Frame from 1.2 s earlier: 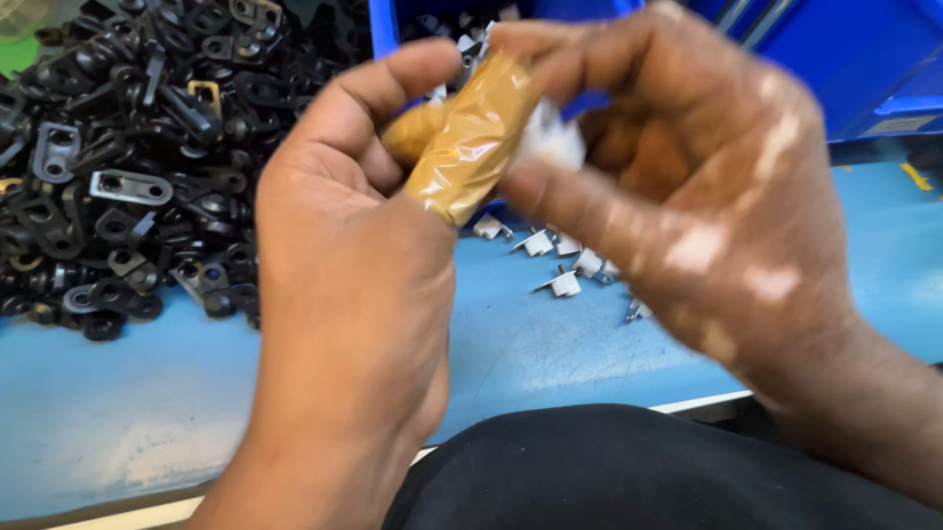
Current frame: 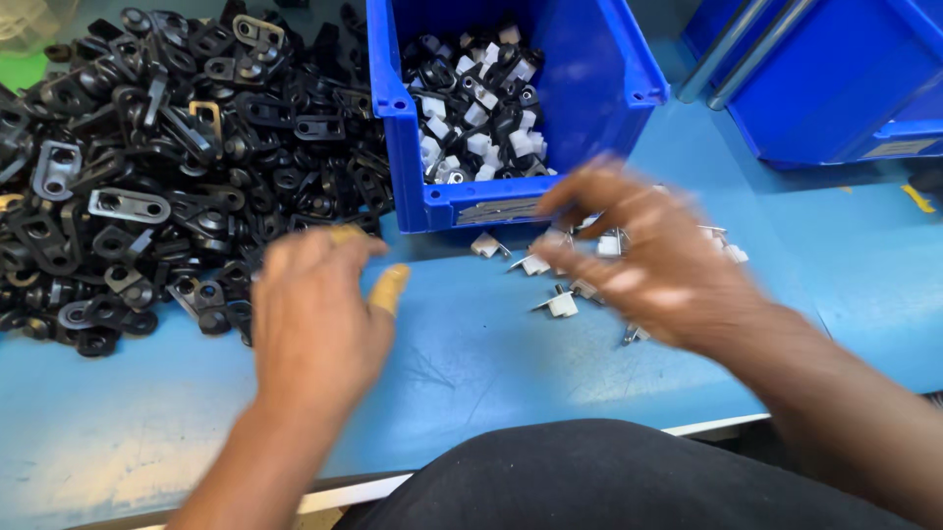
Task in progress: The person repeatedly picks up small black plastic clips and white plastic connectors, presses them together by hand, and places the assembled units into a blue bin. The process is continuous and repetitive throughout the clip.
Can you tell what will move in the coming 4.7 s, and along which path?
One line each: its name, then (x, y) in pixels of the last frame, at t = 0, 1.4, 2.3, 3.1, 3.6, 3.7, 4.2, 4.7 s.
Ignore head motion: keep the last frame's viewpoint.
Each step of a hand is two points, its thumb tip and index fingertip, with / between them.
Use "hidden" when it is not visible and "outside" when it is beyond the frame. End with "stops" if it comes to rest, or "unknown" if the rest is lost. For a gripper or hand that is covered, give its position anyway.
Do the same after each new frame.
white plastic connector with metal tab: hidden (524, 233) (560, 177) (632, 175) (597, 186) (591, 176) (603, 174) (569, 204)
black oval plastic clip: hidden (499, 241) (512, 215) (524, 174) (531, 149) (527, 153) (529, 190) (497, 217)
left hand: (399, 280)/(377, 255) (462, 227)/(489, 239) (472, 216)/(476, 174) (532, 137)/(500, 52) (503, 169)/(480, 108) (515, 105)/(502, 66) (508, 175)/(499, 92) (479, 179)/(458, 143)
right hand: (533, 264)/(545, 211) (520, 246)/(511, 202) (556, 235)/(591, 180) (559, 188)/(579, 178) (549, 204)/(566, 157) (553, 204)/(575, 145) (551, 205)/(567, 140) (538, 246)/(542, 189)

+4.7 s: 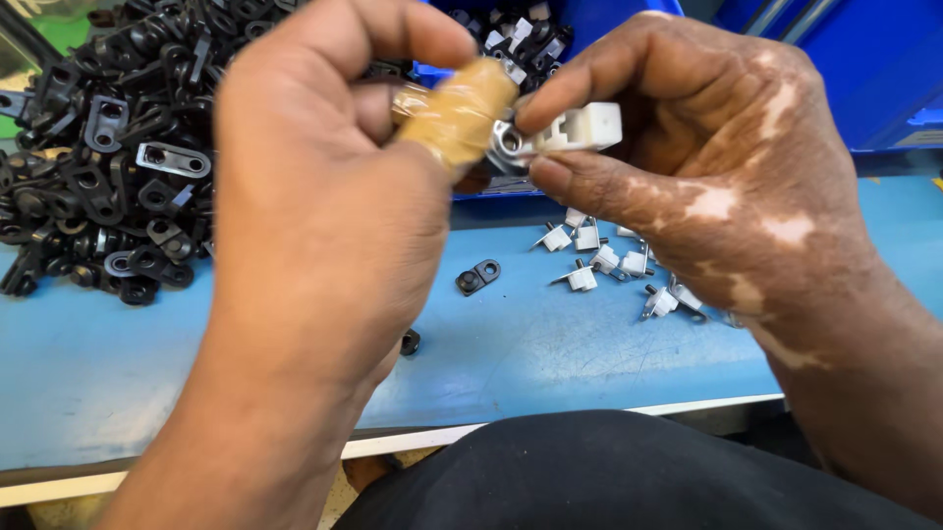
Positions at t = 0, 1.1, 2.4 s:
white plastic connector with metal tab: (575, 130) (546, 132) hidden
black oval plastic clip: (504, 144) (523, 107) hidden
bunch of white connectors: (616, 265) (616, 265) (720, 187)
left hand: (487, 104)/(468, 67) (488, 106)/(482, 44) (368, 215)/(383, 183)
right hand: (542, 172)/(549, 117) (510, 196)/(590, 115) (593, 179)/(622, 136)

